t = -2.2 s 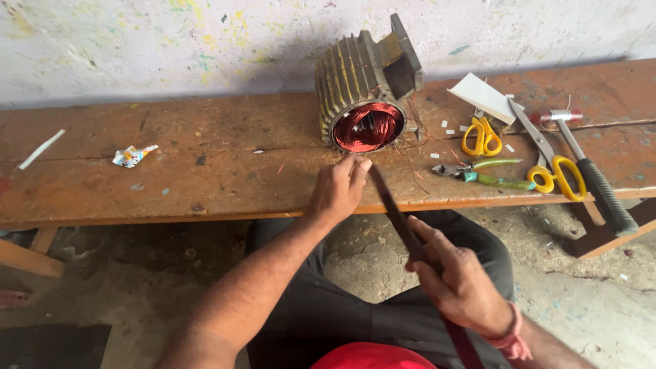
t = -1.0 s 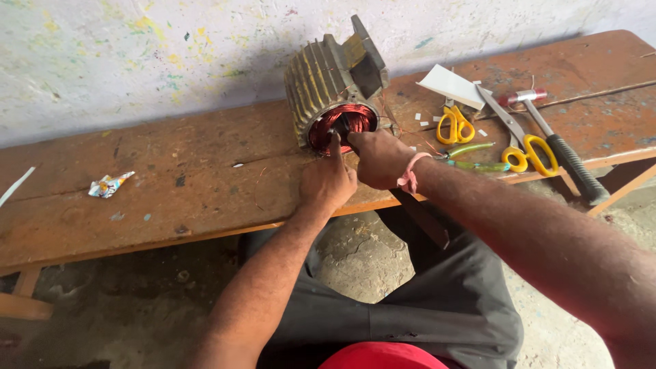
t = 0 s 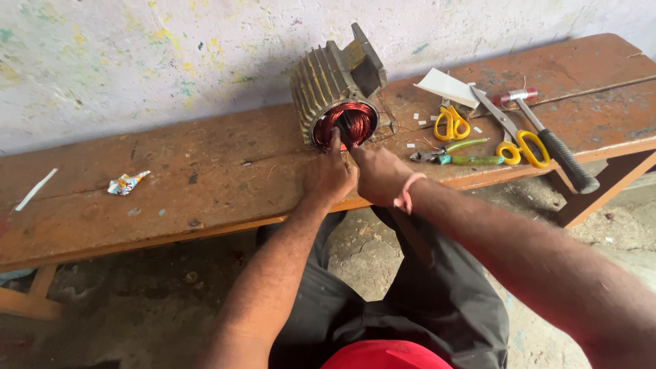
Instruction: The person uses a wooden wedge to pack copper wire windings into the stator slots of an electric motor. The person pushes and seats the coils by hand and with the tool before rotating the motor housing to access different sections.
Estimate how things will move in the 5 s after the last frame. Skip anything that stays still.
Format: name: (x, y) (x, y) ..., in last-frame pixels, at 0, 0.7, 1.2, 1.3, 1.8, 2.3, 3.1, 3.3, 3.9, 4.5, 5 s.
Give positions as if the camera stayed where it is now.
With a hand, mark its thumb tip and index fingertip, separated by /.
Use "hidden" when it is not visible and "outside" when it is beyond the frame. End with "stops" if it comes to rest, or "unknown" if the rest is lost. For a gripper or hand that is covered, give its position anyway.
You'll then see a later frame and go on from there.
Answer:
long dark flat wedge tool: (390, 199) (404, 196) (398, 190) (398, 194) (383, 194) (372, 190) (377, 185) (386, 179) (397, 197) (413, 178) (417, 191)
left hand: (348, 164)/(331, 126) (348, 164)/(336, 134) (349, 162)/(337, 131) (348, 162)/(336, 131) (347, 164)/(338, 131) (354, 168)/(345, 152) (349, 166)/(336, 130) (349, 161)/(335, 130) (350, 162)/(333, 125) (364, 165)/(334, 133) (359, 170)/(335, 133)
right hand: (367, 176)/(361, 160) (385, 175)/(369, 141) (371, 166)/(366, 150) (374, 171)/(367, 147) (355, 162)/(357, 151) (344, 157)/(351, 138) (353, 155)/(350, 140) (356, 154)/(350, 136) (370, 167)/(363, 157) (383, 162)/(364, 152) (389, 172)/(368, 154)

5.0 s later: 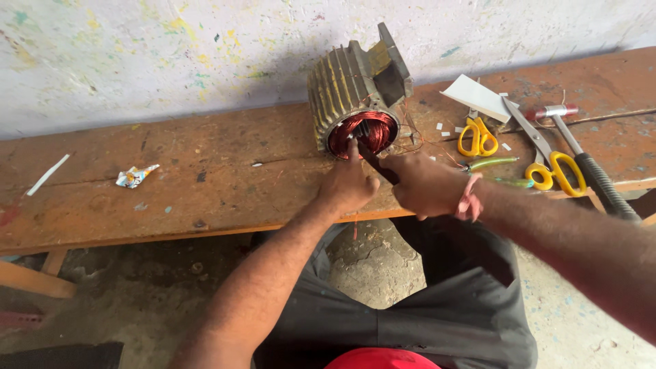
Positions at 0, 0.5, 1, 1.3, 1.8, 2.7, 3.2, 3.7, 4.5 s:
long dark flat wedge tool: (430, 210) (497, 265) (529, 226) (509, 163) (488, 139) (490, 133) (491, 133) (499, 128) (425, 207)
left hand: (368, 178)/(346, 136) (368, 178)/(348, 130) (355, 171)/(355, 139) (363, 175)/(348, 136) (370, 166)/(356, 129) (372, 159)/(358, 142) (363, 158)/(356, 150) (369, 164)/(358, 144) (366, 167)/(357, 141)
right hand: (401, 187)/(380, 165) (446, 244)/(422, 211) (512, 218)/(495, 177) (498, 151)/(501, 123) (486, 133)/(495, 114) (488, 126)/(497, 109) (488, 126)/(497, 110) (496, 124)/(506, 106) (398, 183)/(378, 141)

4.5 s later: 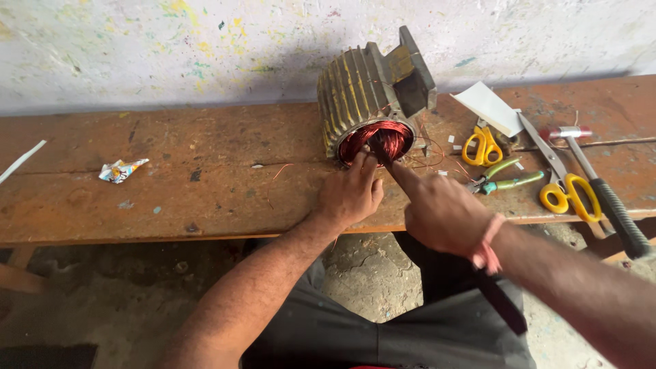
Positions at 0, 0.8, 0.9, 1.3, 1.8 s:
long dark flat wedge tool: (446, 234) (415, 203) (412, 193) (442, 207) (454, 218)
right hand: (417, 205)/(398, 158) (390, 166)/(379, 150) (384, 159)/(375, 148) (404, 175)/(386, 158) (426, 192)/(409, 155)

